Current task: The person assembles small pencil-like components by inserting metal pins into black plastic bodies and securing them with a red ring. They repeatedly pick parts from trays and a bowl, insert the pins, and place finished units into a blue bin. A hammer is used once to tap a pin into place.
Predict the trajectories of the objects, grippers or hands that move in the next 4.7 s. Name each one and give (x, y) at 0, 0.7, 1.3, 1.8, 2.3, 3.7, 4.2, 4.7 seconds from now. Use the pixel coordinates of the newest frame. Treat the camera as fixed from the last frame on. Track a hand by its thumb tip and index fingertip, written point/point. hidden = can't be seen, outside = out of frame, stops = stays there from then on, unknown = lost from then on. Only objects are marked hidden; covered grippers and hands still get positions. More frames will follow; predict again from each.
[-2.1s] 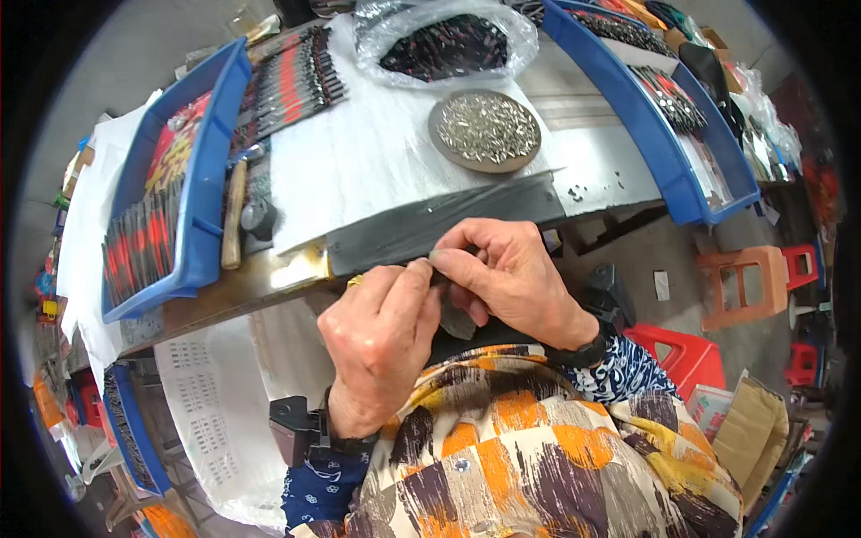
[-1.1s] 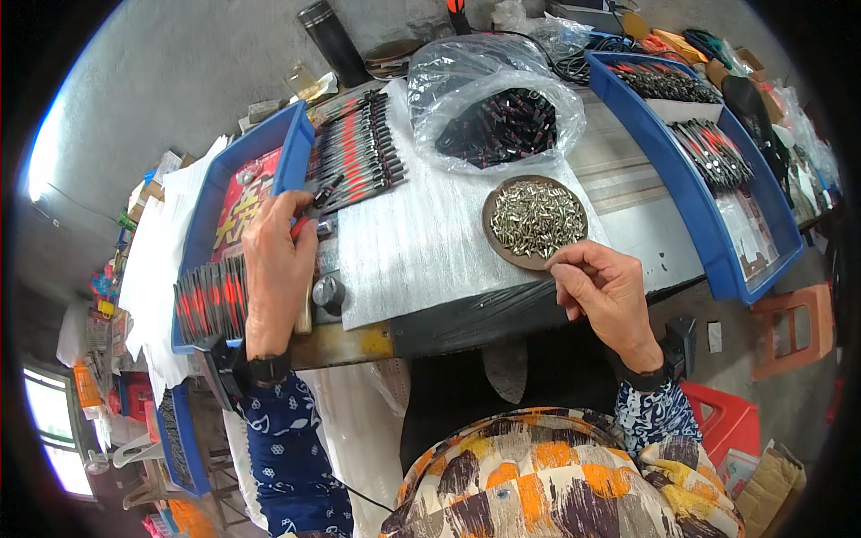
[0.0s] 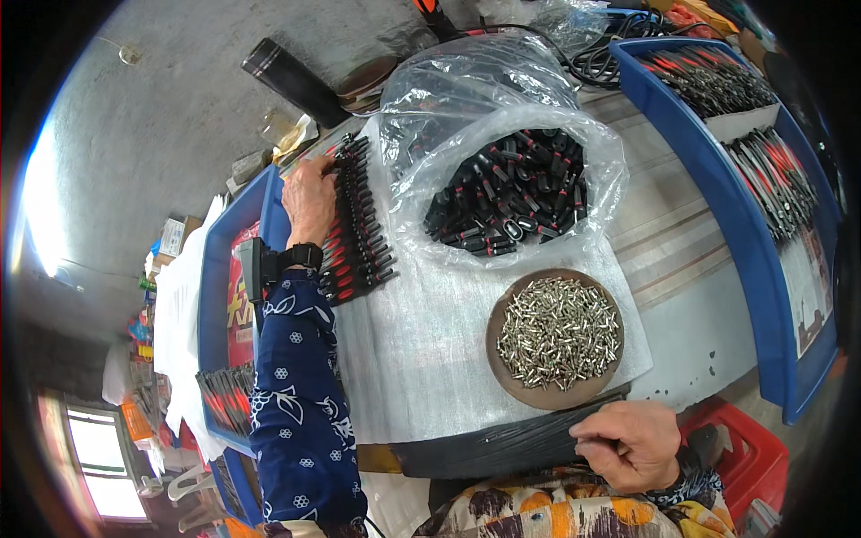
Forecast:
grey and red compass leg with pointed tip: hidden hidden hidden hidden hidden (266, 419) (365, 472) (454, 536)
grey and red compass leg with screw: hidden hidden hidden hidden hidden hidden (781, 195) (496, 529)
left hand: (331, 175)/(327, 161) (331, 171)/(332, 154) (303, 211)/(304, 195) (242, 387)/(234, 368) (260, 370)/(246, 344) (272, 420)/(253, 398) (371, 480)/(364, 460) (453, 537)/(458, 518)
right hand: (573, 445)/(578, 424) (573, 453)/(578, 430) (594, 410)/(589, 401) (591, 395)/(584, 387) (617, 425)/(612, 419) (765, 154)/(763, 141) (786, 213)/(785, 209) outside/(466, 503)

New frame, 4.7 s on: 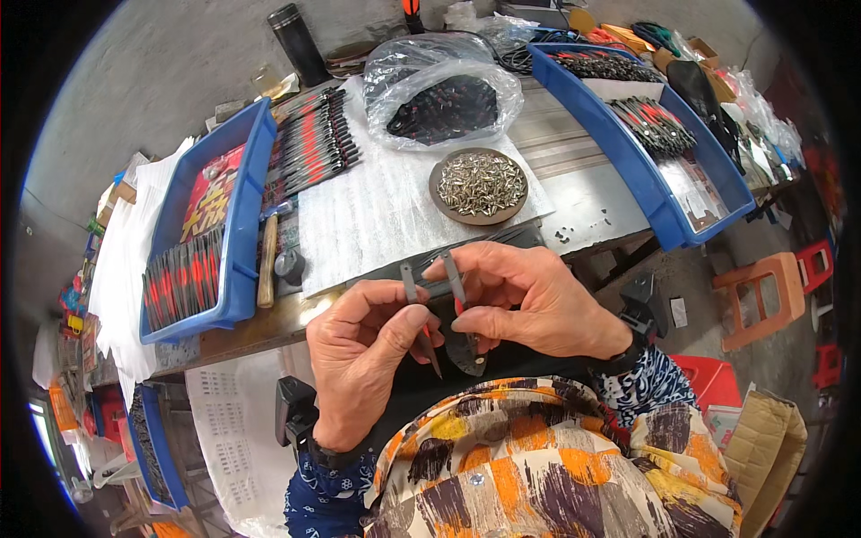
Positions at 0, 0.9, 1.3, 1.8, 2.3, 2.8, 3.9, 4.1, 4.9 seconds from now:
grey and red compass leg with pointed tip: (420, 320) (431, 324) (430, 326) (361, 227) (339, 179) (351, 189) (419, 282) (418, 280) (412, 309)
grey and red compass leg with screw: (460, 305) (443, 322) (441, 322) (374, 224) (352, 176) (363, 187) (425, 272) (427, 277) (422, 308)
left hand: (420, 311)/(422, 295) (429, 324)/(432, 307) (428, 320)/(431, 303) (347, 203)/(360, 194) (322, 150)/(335, 148) (344, 164)/(350, 161) (428, 286)/(418, 267) (420, 288)/(419, 276) (425, 316)/(414, 293)
right hand: (457, 326)/(429, 271) (441, 339)/(411, 279) (436, 337)/(408, 282) (360, 236)/(328, 183) (334, 181)/(309, 138) (348, 192)/(320, 152) (419, 256)/(416, 246) (419, 266)/(419, 257) (435, 298)/(420, 281)

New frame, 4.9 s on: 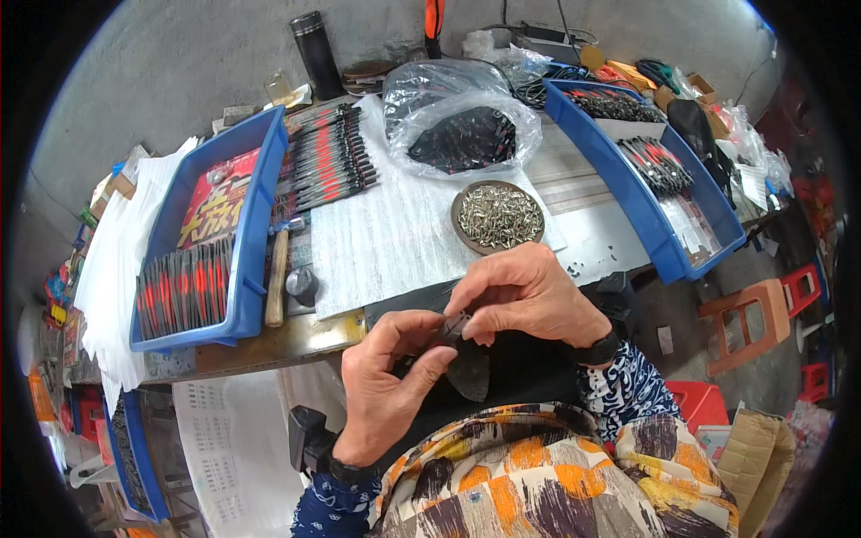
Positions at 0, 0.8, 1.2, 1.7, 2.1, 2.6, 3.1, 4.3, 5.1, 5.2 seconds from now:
grey and red compass leg with pointed tip: (439, 338) (407, 316) (382, 306) (372, 302) (374, 315) (415, 338) (438, 350) (456, 362) (451, 396) (449, 397)
grey and red compass leg with screw: (449, 336) (415, 319) (388, 310) (378, 304) (380, 319) (421, 342) (443, 354) (459, 366) (454, 398) (452, 399)
black plastic compass head with red ring: hidden hidden hidden hidden (469, 141) (471, 305) (482, 319) (473, 352) (476, 380) (475, 381)
left hand: (450, 344)/(438, 321) (420, 318)/(412, 298) (391, 310)/(384, 291) (382, 306)/(373, 286) (381, 319)/(374, 304) (422, 344)/(417, 324) (443, 354)/(442, 335) (453, 374)/(455, 350) (461, 396)/(462, 381) (460, 397)/(459, 382)
right hand: (466, 328)/(450, 311) (463, 259)/(456, 243) (466, 133)/(467, 123) (461, 124)/(462, 121) (467, 145)/(464, 132) (475, 319)/(464, 296) (485, 332)/(474, 307) (473, 337)/(476, 345) (480, 391)/(474, 370) (479, 392)/(473, 371)

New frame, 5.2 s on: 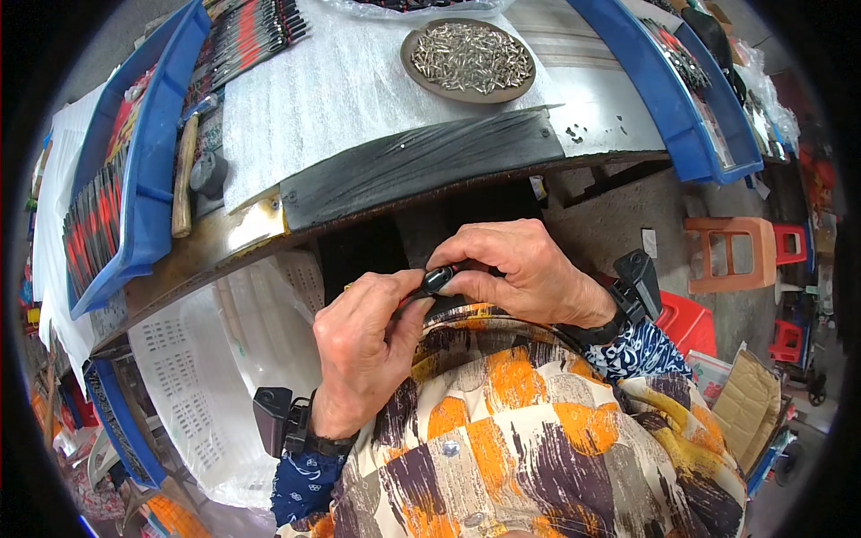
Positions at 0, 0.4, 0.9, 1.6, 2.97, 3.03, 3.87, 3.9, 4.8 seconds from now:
grey and red compass leg with pointed tip: (405, 300) (408, 316) (415, 322) (400, 305) (346, 247) (346, 247) (357, 259) (357, 260) (385, 270)
grey and red compass leg with screw: (409, 303) (411, 320) (417, 325) (403, 308) (350, 251) (351, 252) (362, 262) (362, 262) (388, 273)
black plastic compass head with red ring: (440, 277) (444, 293) (444, 303) (435, 282) (383, 215) (384, 215) (392, 225) (392, 226) (412, 242)
small silver metal pin: hidden hidden hidden hidden hidden hidden (496, 106) (496, 106) (416, 235)
left hand: (421, 300)/(417, 279) (429, 311)/(421, 293) (428, 319)/(424, 304) (420, 298)/(416, 276) (365, 240)/(352, 214) (366, 240)/(353, 215) (375, 256)/(361, 229) (376, 255)/(361, 229) (396, 275)/(389, 240)
right hand: (446, 293)/(437, 263) (455, 303)/(443, 279) (456, 313)/(450, 292) (449, 293)/(442, 267) (503, 108)/(494, 95) (503, 108)/(495, 94) (509, 102)/(504, 94) (510, 102)/(504, 94) (427, 238)/(434, 214)

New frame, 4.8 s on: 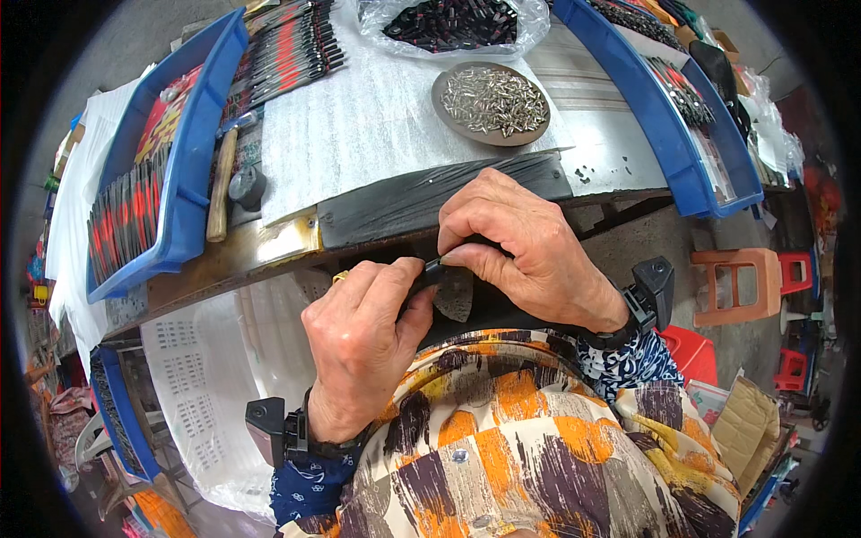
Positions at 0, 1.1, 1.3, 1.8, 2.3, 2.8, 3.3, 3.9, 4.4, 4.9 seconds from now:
black plastic compass head with red ring: (435, 268) (433, 275) (437, 272) (447, 292) (444, 290) (442, 288) (444, 282) stops
left hand: (418, 296)/(415, 265) (418, 291)/(418, 266) (420, 296)/(418, 266) (431, 310)/(426, 288) (429, 308)/(429, 284) (428, 301)/(429, 280) (425, 305)/(425, 281) (436, 296)/(435, 275) stops
right hand: (449, 264)/(456, 244) (440, 264)/(442, 251) (443, 274)/(429, 255) (458, 297)/(447, 285) (448, 275)/(444, 287) (443, 276)/(443, 281) (451, 268)/(442, 276) (445, 267)/(445, 271) (450, 270)/(449, 280) (450, 265)/(447, 270)

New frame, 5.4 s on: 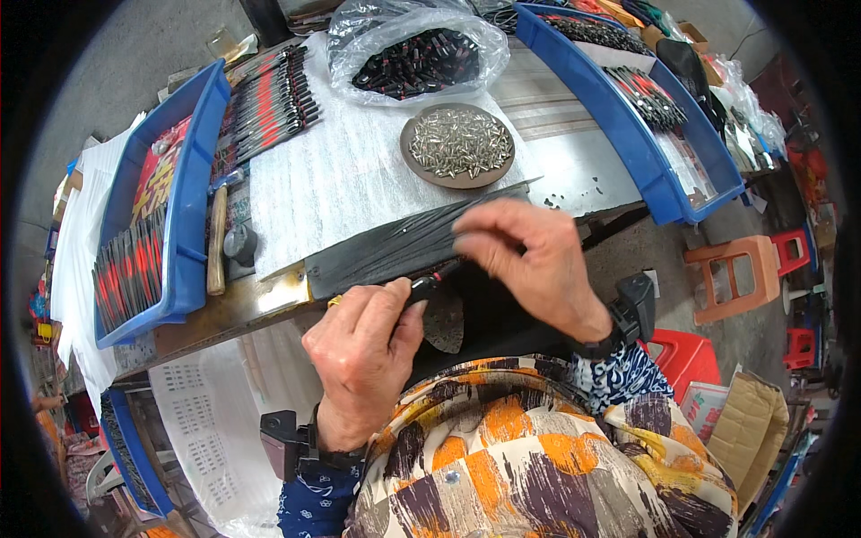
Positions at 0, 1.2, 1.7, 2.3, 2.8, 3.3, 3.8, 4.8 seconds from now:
grey and red compass leg with pointed tip: hidden (372, 320) (375, 326) (389, 332) hidden hidden hidden hidden
grey and red compass leg with screw: hidden (376, 324) (379, 328) (393, 334) hidden hidden hidden hidden
black plastic compass head with red ring: (426, 285) (400, 294) (403, 300) (414, 309) (412, 313) (408, 312) (413, 315) (418, 302)
small silver metal pin: hidden hidden (479, 185) (424, 303) (420, 308) hidden hidden hidden
left hand: (407, 309)/(401, 288) (389, 314)/(378, 296) (390, 323)/(380, 305) (404, 332)/(395, 311) (405, 336)/(398, 314) (400, 332)/(395, 311) (404, 337)/(398, 312) (404, 324)/(403, 300)
right hand: (463, 244)/(462, 230) (479, 183)/(480, 177) (483, 176)/(484, 169) (430, 306)/(434, 294) (435, 314)/(439, 300) (431, 315)/(425, 301) (423, 304)/(414, 301) (423, 286)/(416, 302)

